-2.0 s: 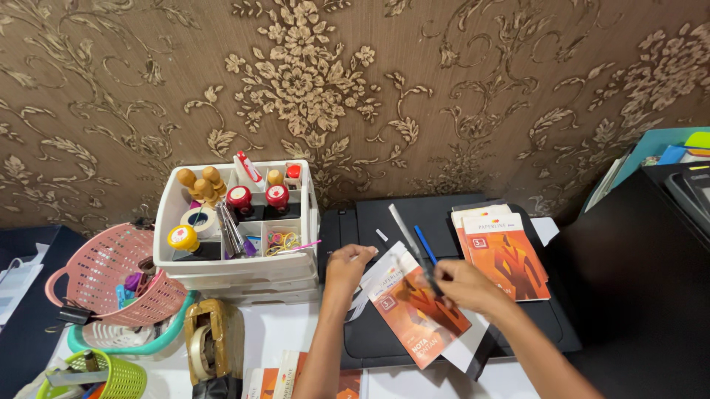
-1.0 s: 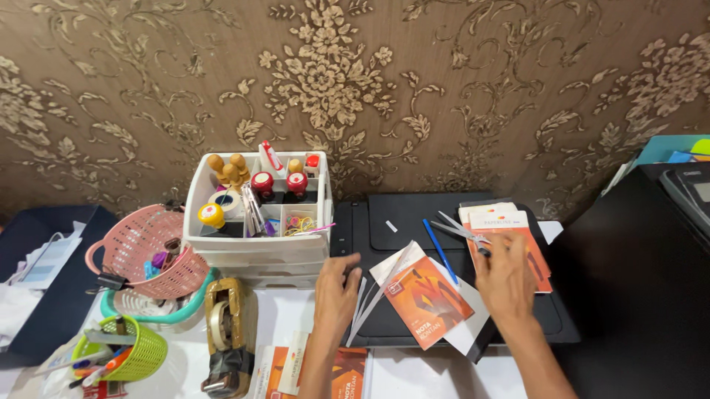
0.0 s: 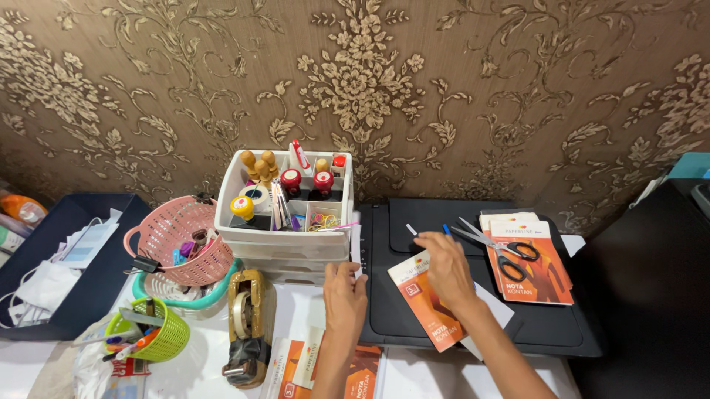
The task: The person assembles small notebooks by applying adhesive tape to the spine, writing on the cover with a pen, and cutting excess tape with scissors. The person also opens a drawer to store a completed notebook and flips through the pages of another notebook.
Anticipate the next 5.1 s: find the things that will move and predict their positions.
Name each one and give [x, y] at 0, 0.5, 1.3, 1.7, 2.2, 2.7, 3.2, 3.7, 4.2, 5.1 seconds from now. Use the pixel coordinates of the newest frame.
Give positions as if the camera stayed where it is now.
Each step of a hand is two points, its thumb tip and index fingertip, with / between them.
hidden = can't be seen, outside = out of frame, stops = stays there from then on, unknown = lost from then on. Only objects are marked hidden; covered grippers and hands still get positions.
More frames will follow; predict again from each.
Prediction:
small white paper label: [412, 229] [414, 221] [394, 230] [389, 232] [388, 235] [410, 242] [416, 253] [415, 255] [410, 264] [376, 308]
long white paper strip: [356, 246] [355, 230] [358, 261] stops
left hand: [362, 275]/[357, 266] [380, 260]/[381, 248] [383, 243]/[386, 228] [382, 236]/[387, 225] [385, 232]/[386, 231] [408, 239]/[399, 222] [415, 254]/[407, 234] [406, 253]/[399, 236] [399, 259]/[398, 245] [349, 328]/[361, 310]
right hand: [438, 256]/[420, 241] [427, 247]/[412, 221] [419, 252]/[398, 230] [417, 251]/[395, 231] [419, 253]/[396, 232] [415, 246]/[411, 234] [424, 248]/[419, 248] [427, 252]/[421, 255] [422, 261]/[419, 266] [386, 301]/[390, 308]

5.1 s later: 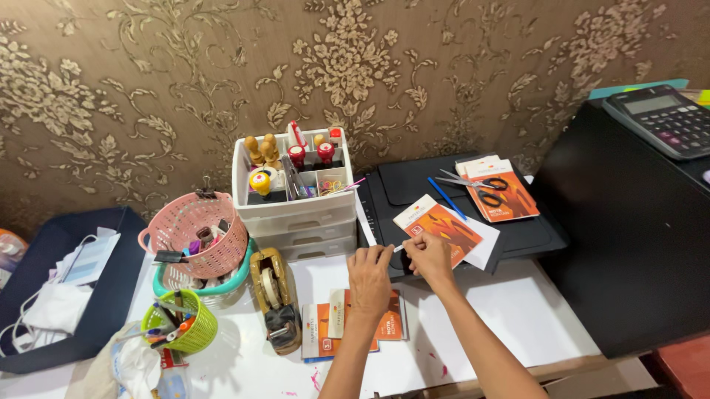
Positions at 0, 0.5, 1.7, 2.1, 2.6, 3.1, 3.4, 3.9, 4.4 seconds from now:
left hand: [383, 264]/[390, 247] [386, 267]/[392, 251] [283, 312]/[292, 290] [255, 351]/[249, 318] [264, 346]/[255, 317] [260, 347]/[257, 324] [263, 347]/[260, 330] [263, 350]/[266, 341] [256, 349]/[264, 340]
right hand: [404, 241]/[408, 247] [406, 243]/[411, 246] [319, 307]/[319, 310] [285, 315]/[295, 315] [284, 314]/[289, 317] [292, 322]/[297, 327] [293, 337]/[295, 340] [288, 336]/[292, 340] [306, 343]/[310, 341]

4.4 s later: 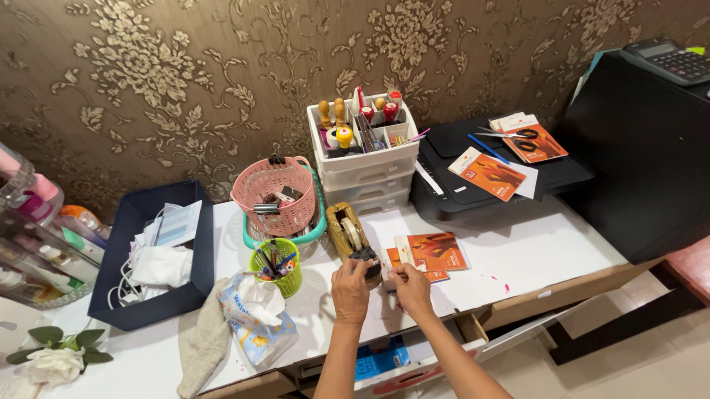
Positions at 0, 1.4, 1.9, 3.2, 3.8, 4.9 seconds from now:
small white paper label: [459, 190] [459, 190] [459, 190] [459, 186] [460, 196] [440, 334]
left hand: [364, 270]/[370, 262] [435, 223]/[431, 218] [463, 180]/[459, 179] [456, 181]/[454, 182] [457, 190]/[453, 189] [438, 328]/[434, 330]
right hand: [391, 274]/[393, 272] [440, 231]/[440, 231] [468, 195]/[480, 192] [464, 193]/[470, 190] [459, 203]/[474, 202] [437, 339]/[451, 341]

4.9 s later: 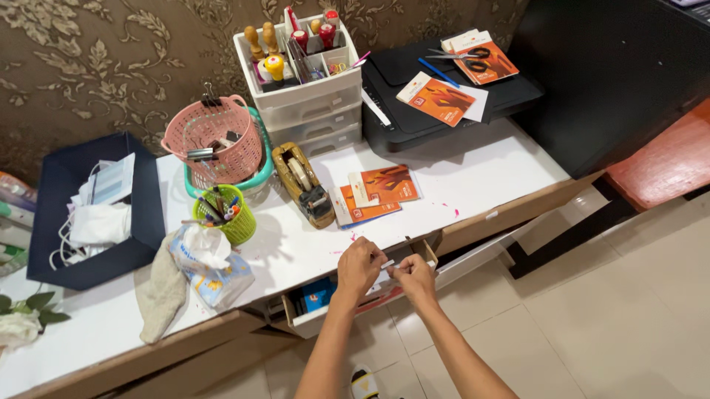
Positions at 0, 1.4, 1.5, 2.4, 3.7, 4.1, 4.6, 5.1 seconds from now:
small white paper label: [387, 264] [371, 290] [371, 290] [370, 289] [380, 289] hidden hidden hidden
left hand: [382, 258]/[379, 260] [369, 283]/[365, 282] [369, 284]/[365, 283] [369, 280]/[365, 282] [376, 296]/[372, 289] [377, 288]/[377, 282] [410, 230]/[405, 236] [416, 169]/[422, 157]
right hand: [388, 268]/[401, 269] [376, 293]/[386, 296] [376, 293]/[386, 296] [375, 290]/[386, 296] [390, 291]/[395, 298] [410, 274]/[414, 281] [435, 233]/[432, 241] [447, 164]/[441, 170]

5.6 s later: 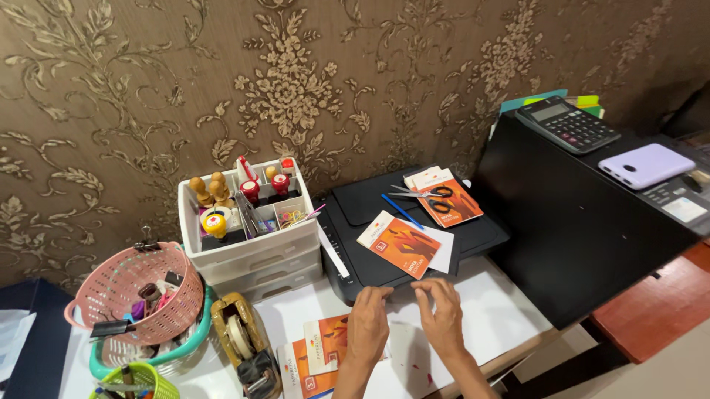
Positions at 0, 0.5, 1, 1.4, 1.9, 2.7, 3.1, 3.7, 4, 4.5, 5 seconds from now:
left hand: [382, 301]/[389, 291] [389, 242]/[388, 233] [396, 239]/[387, 226] [394, 238]/[387, 227] [374, 246]/[369, 222] [378, 241]/[375, 222] [378, 236]/[378, 223] [373, 226]/[373, 232] [365, 220]/[370, 217] [361, 223]/[372, 217] [370, 225]/[370, 219]
right hand: [418, 291]/[416, 287] [413, 248]/[410, 241] [421, 211]/[425, 199] [413, 212]/[415, 204] [413, 220]/[415, 218] [414, 219]/[411, 217] [416, 219]/[406, 208] [397, 204]/[404, 209] [400, 208]/[406, 212] [407, 194]/[403, 207] [406, 192]/[403, 205]

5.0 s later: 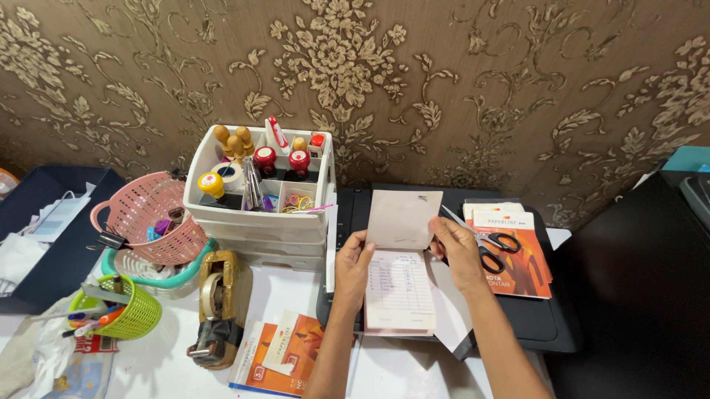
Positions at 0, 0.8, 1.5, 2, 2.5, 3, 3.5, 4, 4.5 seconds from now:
orange receipt notebook: [398, 287] [394, 276] [391, 268] [391, 262] [387, 257] [387, 252] [363, 207] [369, 227] [387, 228]
cardboard insert sheet, white and brown: [449, 313] [449, 313] [442, 308] [441, 307] [438, 309] [435, 305] [476, 250] [417, 221] [430, 246]
left hand: [374, 245]/[379, 235] [360, 237]/[365, 231] [355, 229]/[359, 221] [355, 222]/[360, 214] [353, 217]/[358, 208] [353, 213]/[356, 203] [320, 195]/[318, 183] [316, 193]/[313, 182] [347, 187]/[350, 178]
right hand: [437, 221]/[427, 236] [432, 280]/[433, 262] [419, 265]/[432, 242] [427, 265]/[427, 250] [425, 290]/[426, 262] [444, 338]/[428, 296] [502, 249]/[504, 219] [427, 227]/[434, 203] [423, 241]/[419, 217]

